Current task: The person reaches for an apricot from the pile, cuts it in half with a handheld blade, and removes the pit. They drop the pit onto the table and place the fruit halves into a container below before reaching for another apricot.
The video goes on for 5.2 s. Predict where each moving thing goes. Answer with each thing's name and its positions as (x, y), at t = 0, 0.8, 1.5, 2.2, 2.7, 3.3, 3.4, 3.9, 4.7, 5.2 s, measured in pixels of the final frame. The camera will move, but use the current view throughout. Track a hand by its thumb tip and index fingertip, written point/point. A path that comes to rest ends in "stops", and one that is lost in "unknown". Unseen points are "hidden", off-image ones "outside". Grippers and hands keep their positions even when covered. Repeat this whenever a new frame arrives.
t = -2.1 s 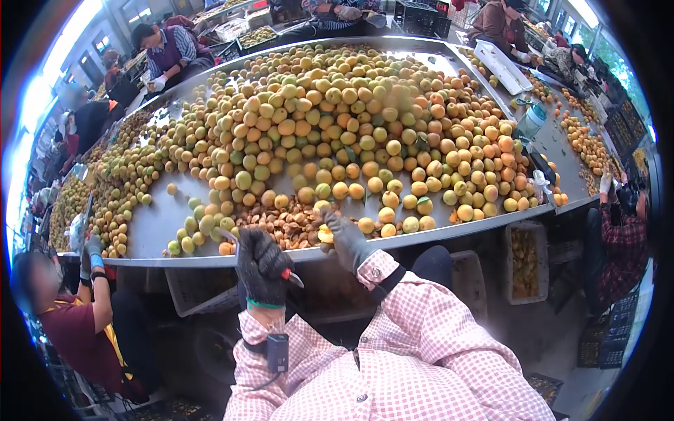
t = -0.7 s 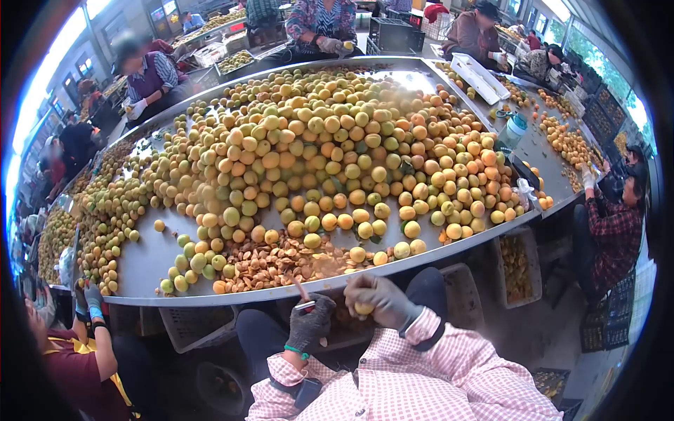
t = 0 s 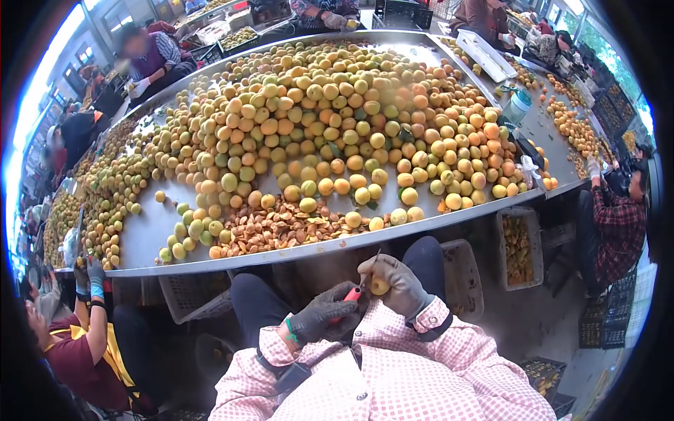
red-handled curved knife: (356, 292) (363, 282) (362, 276) (353, 259) (367, 295) (368, 300) (367, 286) (351, 281) (367, 292) (370, 290)
yellow-orange apricot: (379, 284) (382, 286) (375, 280) (417, 262) (408, 282) (405, 287) (395, 273) (418, 253) (404, 278) (405, 279)
left hand: (354, 300)/(362, 294) (366, 300)/(358, 286) (365, 295)/(355, 281) (357, 278)/(347, 246) (375, 307)/(374, 288) (373, 309)/(369, 291) (369, 298)/(363, 282) (360, 297)/(361, 284) (372, 301)/(373, 285) (375, 297)/(377, 275)
right hand: (373, 268)/(363, 271) (392, 264)/(372, 278) (379, 271)/(372, 267) (407, 272)/(406, 245) (390, 300)/(399, 271) (386, 309)/(393, 278) (377, 294)/(378, 258) (415, 270)/(409, 230) (379, 298)/(391, 267) (379, 299)/(392, 270)

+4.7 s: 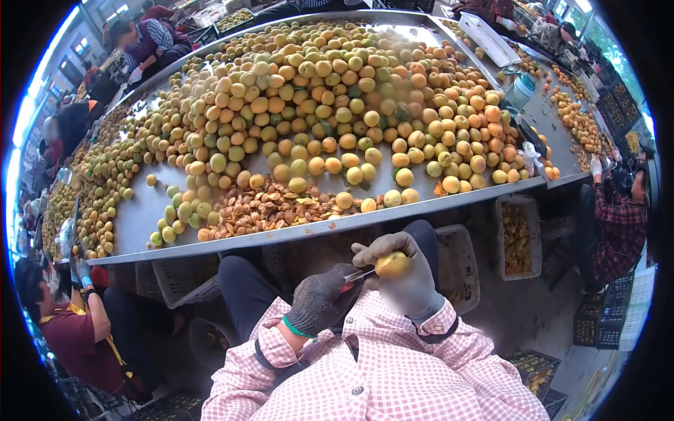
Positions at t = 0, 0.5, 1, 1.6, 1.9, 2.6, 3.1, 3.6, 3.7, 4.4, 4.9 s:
red-handled curved knife: (354, 279) (357, 277) (361, 255) (328, 247) (350, 251) (319, 227) (325, 235) (308, 231) (300, 234) (288, 235) (292, 245)
yellow-orange apricot: (393, 265) (393, 267) (396, 235) (385, 247) (371, 262) (373, 259) (348, 260) (340, 303) (341, 305) (352, 293) (352, 296)
left hand: (360, 289)/(360, 271) (363, 284)/(365, 261) (366, 279)/(357, 254) (345, 262)/(338, 246) (372, 277)/(354, 241) (347, 249)/(349, 247) (347, 256)/(344, 239) (335, 238)/(347, 235) (331, 241)/(344, 236) (308, 239)/(324, 240) (318, 257)/(329, 253)
right hand: (365, 286)/(378, 253) (364, 288)/(379, 256) (426, 230)/(377, 217) (398, 228)/(378, 234) (365, 251)/(361, 249) (365, 248)/(365, 244) (343, 271)/(346, 237) (343, 282)/(324, 286) (341, 286)/(321, 290) (334, 299)/(337, 288) (337, 307)/(337, 294)

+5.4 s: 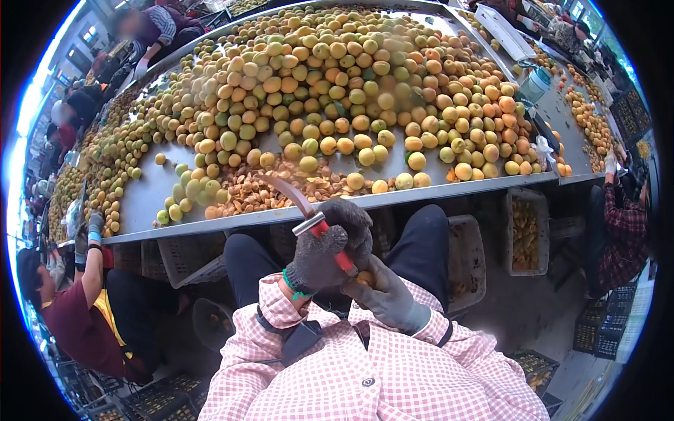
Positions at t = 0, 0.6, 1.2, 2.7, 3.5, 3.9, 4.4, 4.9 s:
red-handled curved knife: (312, 221) (303, 223) (302, 222) (239, 234) (255, 225) (267, 222) (274, 223) (272, 229)
left hand: (344, 237)/(361, 221) (324, 227)/(336, 231) (326, 246)/(338, 242) (249, 229)/(259, 232) (270, 221)/(278, 228) (283, 219)/(292, 226) (293, 223)/(299, 228) (292, 229)/(296, 233)
right hand: (346, 286)/(345, 272) (346, 291)/(350, 274) (340, 299)/(351, 279) (357, 247)/(356, 234) (409, 172)/(416, 139) (399, 133)/(398, 117) (376, 122)/(377, 117) (272, 148)/(276, 152)

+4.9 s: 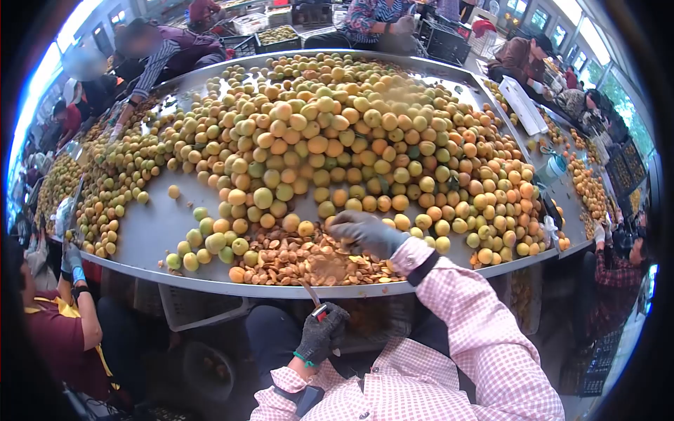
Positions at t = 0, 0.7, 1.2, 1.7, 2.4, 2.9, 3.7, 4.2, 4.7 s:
red-handled curved knife: (319, 309) (269, 325) (276, 326) (276, 325) (272, 325) (299, 327) (344, 329) (361, 333) (398, 361)
yellow apricot: hidden hidden hidden hidden hidden (364, 226) (358, 325) (415, 337) (418, 365)
left hand: (341, 312)/(344, 315) (288, 327)/(291, 326) (295, 327)/(304, 331) (295, 328)/(303, 329) (290, 330)/(295, 330) unknown
right hand: (331, 230)/(329, 231) (237, 265)/(229, 249) (347, 227)/(344, 218) (259, 266)/(252, 262) (238, 268)/(232, 256) (368, 229)/(364, 220) (346, 332)/(345, 320) (406, 347)/(405, 327) (397, 384)/(404, 359)

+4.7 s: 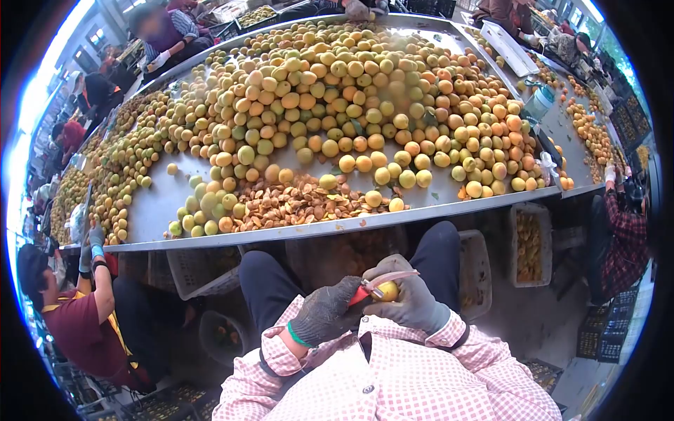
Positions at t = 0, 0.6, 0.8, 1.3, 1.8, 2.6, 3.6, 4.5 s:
red-handled curved knife: (369, 289) (364, 287) (367, 290) (372, 263) (374, 284) (375, 277) (379, 259) (361, 235)
yellow apricot: (386, 292) (386, 289) (385, 291) (392, 267) (419, 267) (402, 260) (401, 242) (401, 252)
left hand: (370, 306)/(363, 286) (360, 301)/(357, 282) (362, 303)/(358, 285) (382, 294)/(373, 271) (386, 302)/(377, 276) (377, 290)/(373, 270) (370, 277)/(371, 255) (384, 261)/(369, 237)
right hand: (366, 315)/(368, 283) (363, 315)/(369, 281) (362, 310)/(372, 278) (380, 281)/(381, 259) (401, 285)/(405, 249) (385, 276)/(389, 243) (404, 247)/(396, 227) (415, 240)/(403, 242)

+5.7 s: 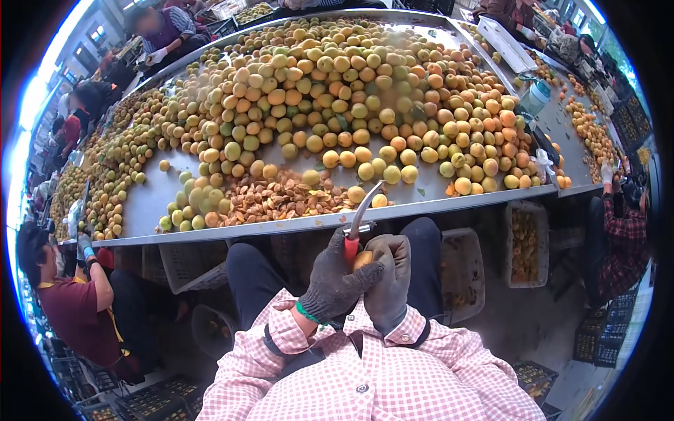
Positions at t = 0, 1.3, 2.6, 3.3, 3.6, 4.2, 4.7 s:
red-handled curved knife: (354, 234) (379, 247) (401, 292) (368, 232) (314, 207) (329, 236) (289, 220)
yellow apricot: (364, 261) (376, 271) hidden (384, 274) (393, 259) (353, 288) (335, 305)
left hand: (381, 271)/(360, 233) (394, 290)/(373, 242) (400, 305)/(410, 261) (386, 271)/(391, 252) (321, 213)/(358, 227) (336, 256)/(331, 229) (298, 232)/(326, 220)
right hand: (378, 248)/(376, 252) (381, 261)/(371, 254) (384, 263)/(391, 255) (385, 260)/(391, 262) (406, 229)/(385, 247) (356, 269)/(342, 268) (331, 284)/(320, 287)

